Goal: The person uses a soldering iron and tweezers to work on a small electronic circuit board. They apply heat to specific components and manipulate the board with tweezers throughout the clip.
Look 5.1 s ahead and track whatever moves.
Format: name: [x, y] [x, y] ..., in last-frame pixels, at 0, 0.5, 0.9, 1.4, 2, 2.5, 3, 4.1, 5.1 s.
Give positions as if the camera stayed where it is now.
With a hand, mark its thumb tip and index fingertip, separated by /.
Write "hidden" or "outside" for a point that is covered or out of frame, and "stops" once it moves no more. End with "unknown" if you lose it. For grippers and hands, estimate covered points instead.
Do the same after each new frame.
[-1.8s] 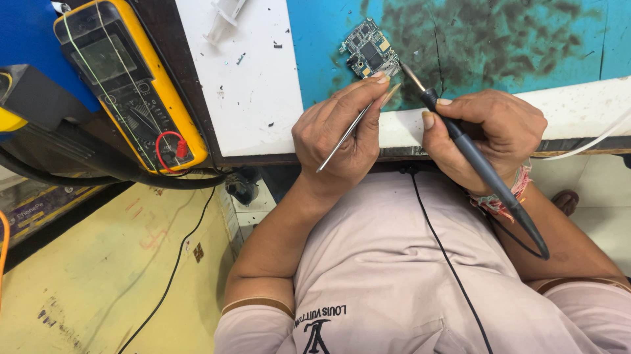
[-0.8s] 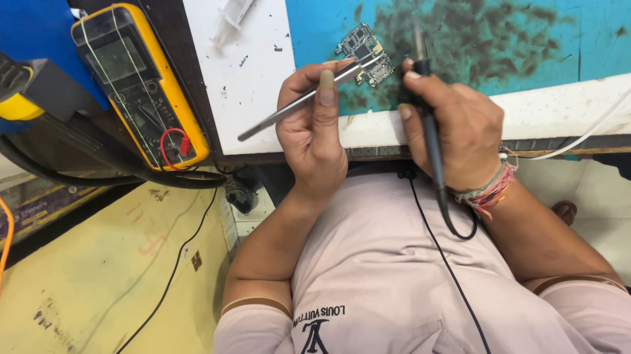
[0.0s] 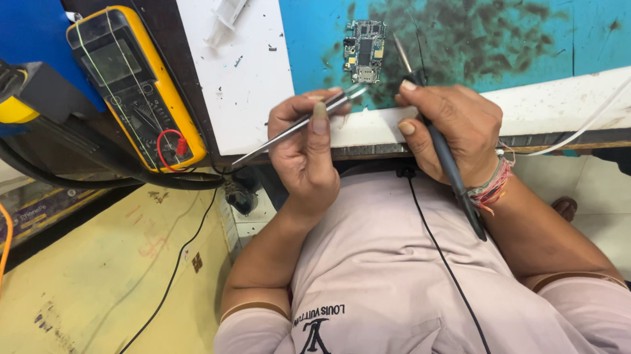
metal tweezers: [300, 125] [287, 66] [307, 97] [314, 98] stops
small circuit board: [365, 51] [369, 34] [370, 29] stops
left hand: [318, 114]/[316, 104] [302, 62]/[309, 51] [339, 79]/[336, 67] [346, 76]/[343, 68] stops
right hand: [402, 118]/[409, 85] [412, 122]/[423, 77] [405, 113]/[419, 100] [401, 108]/[413, 97] stops

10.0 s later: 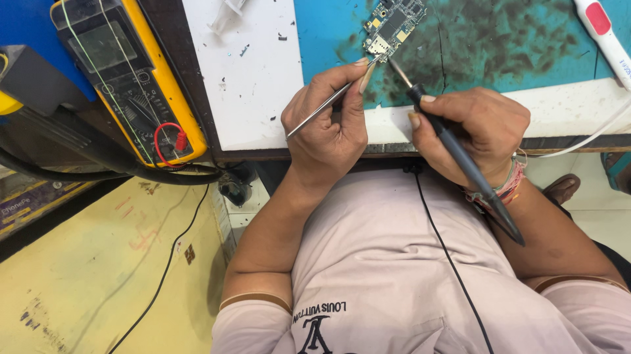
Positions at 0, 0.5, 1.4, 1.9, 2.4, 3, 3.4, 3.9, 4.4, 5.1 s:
soldering iron with dark grey handle: [454, 147] [453, 150] [455, 146] [456, 145] [454, 143] [457, 143] [456, 143] [457, 146] [454, 142] [467, 149]
right hand: [413, 114]/[430, 104] [411, 114]/[428, 104] [417, 109]/[435, 97] [417, 108]/[435, 96] [417, 108]/[434, 96] [416, 105]/[434, 94] [417, 105]/[435, 95] [419, 109]/[436, 98] [416, 106]/[432, 95] [428, 108]/[445, 96]

